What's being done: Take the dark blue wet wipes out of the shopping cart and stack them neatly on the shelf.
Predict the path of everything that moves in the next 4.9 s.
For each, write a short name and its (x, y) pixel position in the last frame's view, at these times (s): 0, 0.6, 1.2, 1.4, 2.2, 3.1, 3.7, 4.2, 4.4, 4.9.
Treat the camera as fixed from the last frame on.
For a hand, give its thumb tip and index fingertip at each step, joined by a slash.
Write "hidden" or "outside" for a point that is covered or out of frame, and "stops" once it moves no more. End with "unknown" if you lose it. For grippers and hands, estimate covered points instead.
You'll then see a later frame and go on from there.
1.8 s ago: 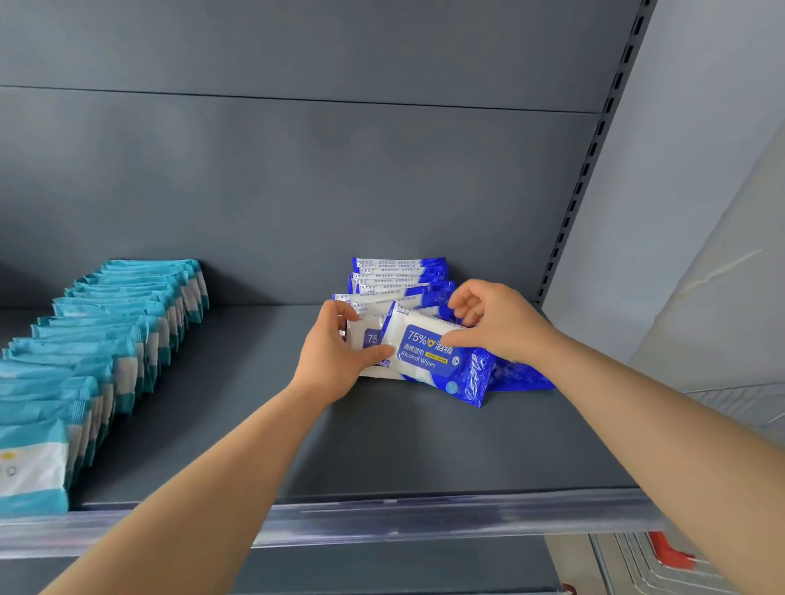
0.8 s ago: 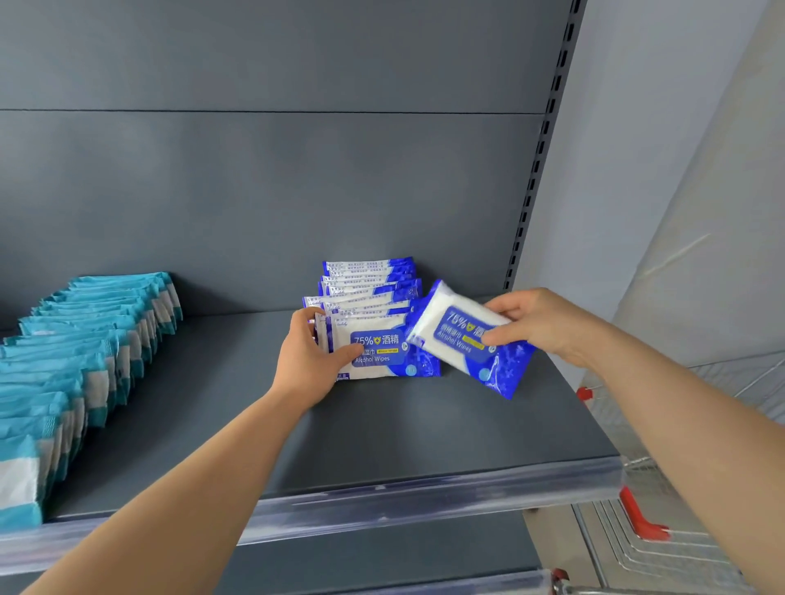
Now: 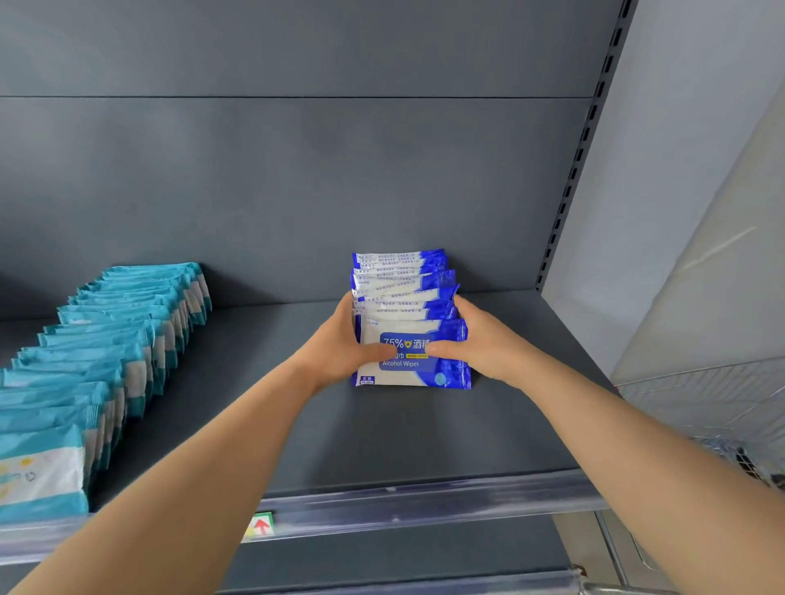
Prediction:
dark blue wet wipes pack: (412, 355) (414, 356) (424, 393) stops
bunch of dark blue wet wipes packs: hidden hidden hidden hidden outside outside (768, 542) outside outside outside
left hand: (396, 357)/(379, 307) (395, 340)/(375, 318) (437, 339)/(417, 299) (561, 358)/(544, 336) outside outside/(768, 528) (772, 526)/(757, 521) outside outside outside
right hand: (424, 349)/(426, 302) (425, 354)/(435, 303) (511, 352)/(522, 309) (616, 365)/(617, 327) outside outside outside outside outside outside

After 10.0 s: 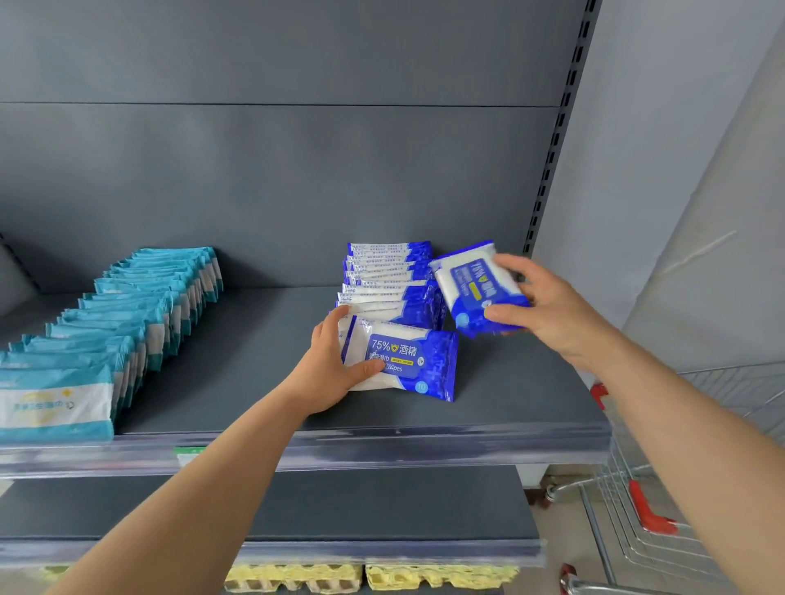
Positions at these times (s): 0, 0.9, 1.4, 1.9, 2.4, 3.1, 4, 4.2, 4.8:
dark blue wet wipes pack: (478, 288) (397, 374) (401, 357) (402, 356) (414, 367) stops
bunch of dark blue wet wipes packs: hidden hidden hidden hidden hidden hidden outside (777, 556) (743, 542)
left hand: (379, 357)/(350, 306) (382, 376)/(349, 324) (387, 361)/(360, 309) (387, 361)/(368, 304) (421, 343)/(394, 290) outside (784, 520)/(768, 513) (767, 537)/(742, 524) (733, 522)/(727, 525)
right hand: (487, 317)/(490, 266) (419, 371)/(426, 315) (415, 356)/(416, 301) (417, 354)/(417, 297) (471, 357)/(482, 308) outside outside outside outside

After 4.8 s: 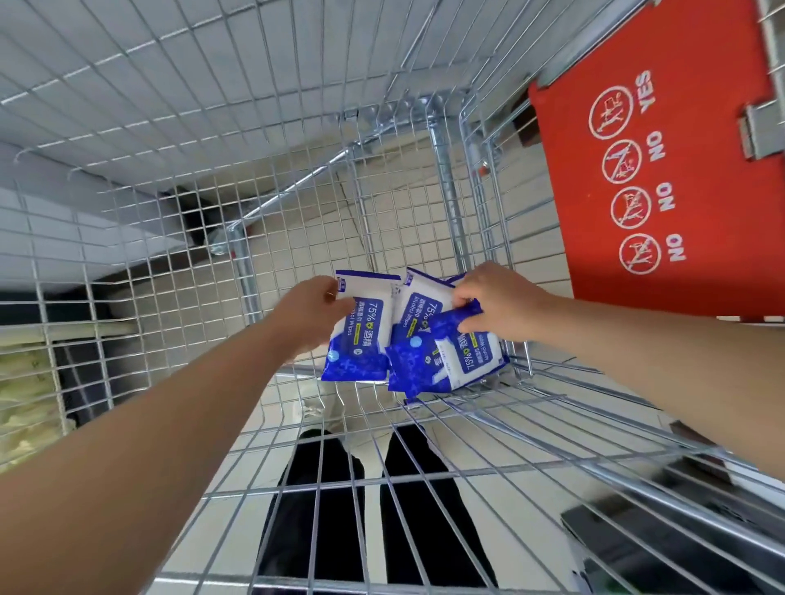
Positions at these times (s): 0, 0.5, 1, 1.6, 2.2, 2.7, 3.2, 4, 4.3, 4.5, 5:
bunch of dark blue wet wipes packs: (361, 326) (358, 323) (409, 333) (333, 297) hidden hidden hidden hidden hidden hidden hidden
dark blue wet wipes pack: (470, 347) (473, 322) (468, 241) (463, 189) hidden hidden hidden hidden hidden hidden hidden
dark blue wet wipes pack: (420, 321) (418, 316) (423, 199) (390, 127) hidden hidden hidden hidden hidden hidden hidden
left hand: (353, 295)/(350, 298) (349, 290)/(344, 289) (405, 330)/(394, 307) (328, 288)/(330, 284) unknown
right hand: (458, 327)/(456, 314) (471, 294)/(469, 283) (487, 210)/(482, 202) (485, 148)/(480, 136) unknown

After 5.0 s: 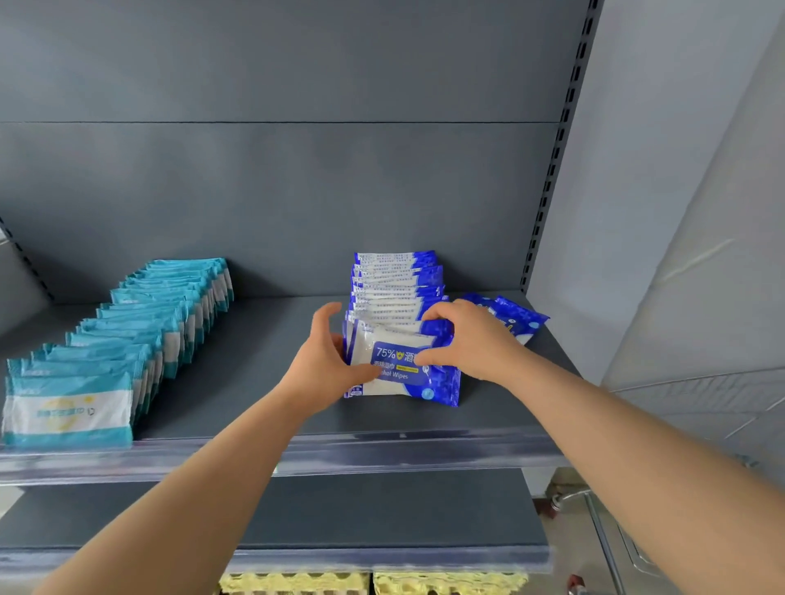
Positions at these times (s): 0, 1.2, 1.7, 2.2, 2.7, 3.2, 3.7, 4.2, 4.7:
dark blue wet wipes pack: (520, 336) (499, 366) (421, 380) (427, 376) (414, 376) hidden hidden hidden hidden
dark blue wet wipes pack: (513, 314) (513, 314) (483, 314) (513, 362) (528, 352) (427, 369) (410, 385) (405, 402) (404, 400)
left hand: (384, 365)/(354, 318) (391, 366)/(367, 326) (409, 373)/(364, 328) (406, 375)/(364, 328) (396, 370)/(365, 327) (417, 394)/(361, 322) (383, 389)/(366, 351) (392, 381)/(375, 346) (371, 298)/(373, 298)
right hand: (413, 359)/(422, 322) (500, 363)/(504, 357) (473, 313)/(480, 331) (491, 347)/(502, 316) (527, 341)/(523, 336) (442, 377)/(446, 369) (436, 398)/(447, 356) (431, 412)/(443, 320) (428, 301)/(418, 294)

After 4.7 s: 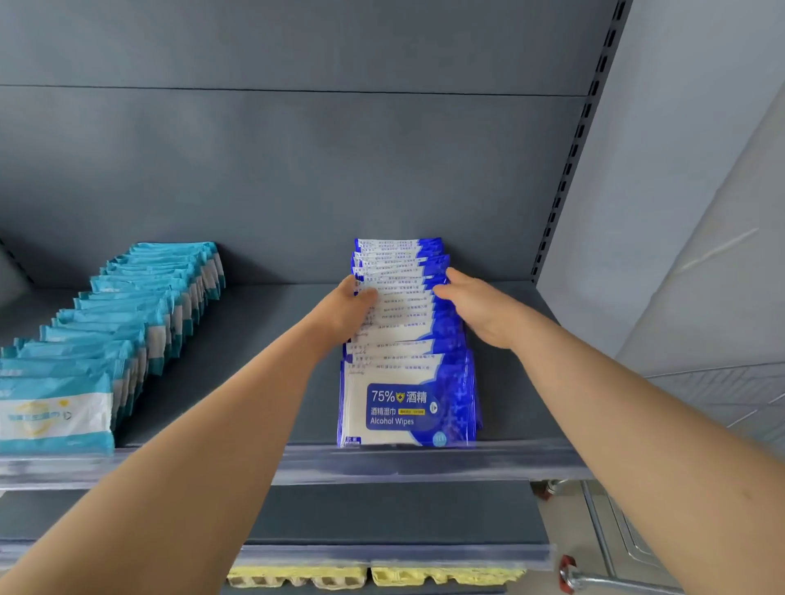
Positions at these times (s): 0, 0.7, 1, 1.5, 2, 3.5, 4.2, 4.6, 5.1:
dark blue wet wipes pack: hidden hidden hidden outside outside (750, 524) (766, 428) outside outside
left hand: (372, 291)/(374, 290) (373, 270)/(381, 270) (407, 262)/(408, 248) outside/(775, 401) outside (734, 523)/(720, 515) (733, 423)/(719, 422) outside/(778, 400) outside/(768, 352)
right hand: (433, 294)/(423, 285) (429, 267)/(425, 270) (480, 262)/(484, 241) outside outside outside outside outside outside

